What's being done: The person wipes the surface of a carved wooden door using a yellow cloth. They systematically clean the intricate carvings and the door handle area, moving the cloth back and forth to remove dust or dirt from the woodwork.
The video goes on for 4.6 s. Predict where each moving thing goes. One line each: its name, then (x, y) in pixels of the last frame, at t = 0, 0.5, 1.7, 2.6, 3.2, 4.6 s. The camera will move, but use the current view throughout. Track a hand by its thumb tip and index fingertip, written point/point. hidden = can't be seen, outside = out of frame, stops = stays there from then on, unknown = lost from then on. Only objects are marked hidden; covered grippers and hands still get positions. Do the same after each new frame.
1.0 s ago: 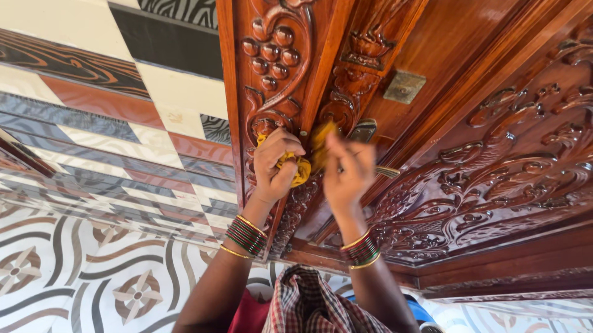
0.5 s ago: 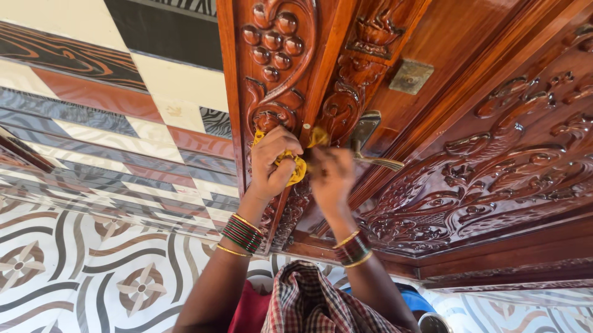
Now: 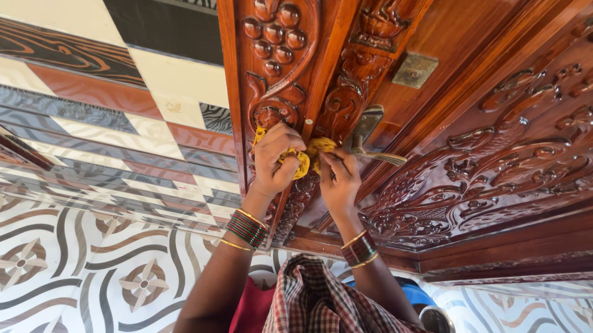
yellow cloth: (295, 162) (293, 167) (279, 178) (213, 177) (196, 175) (194, 180)
yellow cloth: (321, 149) (312, 148) (311, 135) (278, 70) (270, 69) (183, 15)
left hand: (295, 157)/(299, 148) (287, 159)/(294, 150) (272, 162)/(282, 160) (206, 156)/(214, 152) (189, 155)/(199, 150) (188, 156)/(198, 153)
right hand: (327, 154)/(327, 148) (307, 163)/(307, 157) (308, 154)/(310, 155) (289, 79)/(278, 66) (274, 73)/(264, 65) (196, 29)/(187, 26)

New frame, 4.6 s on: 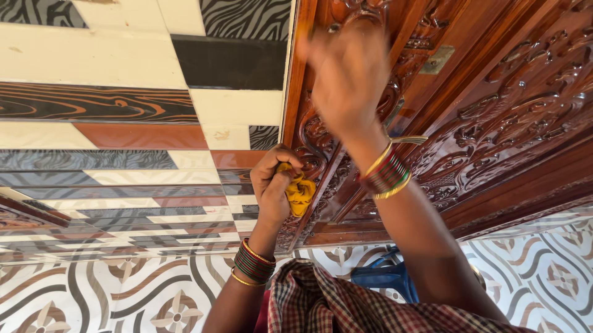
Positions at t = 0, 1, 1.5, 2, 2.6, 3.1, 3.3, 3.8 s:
yellow cloth: (304, 39) (326, 65) (304, 141) (320, 127) (312, 127) (313, 128) (313, 148) (315, 150)
right hand: (313, 49)/(309, 48) (320, 72)/(313, 72) (299, 152)/(293, 144) (315, 140)/(312, 143) (311, 133)/(306, 135) (318, 127)/(315, 130) (323, 160)/(314, 155) (325, 156)/(318, 149)

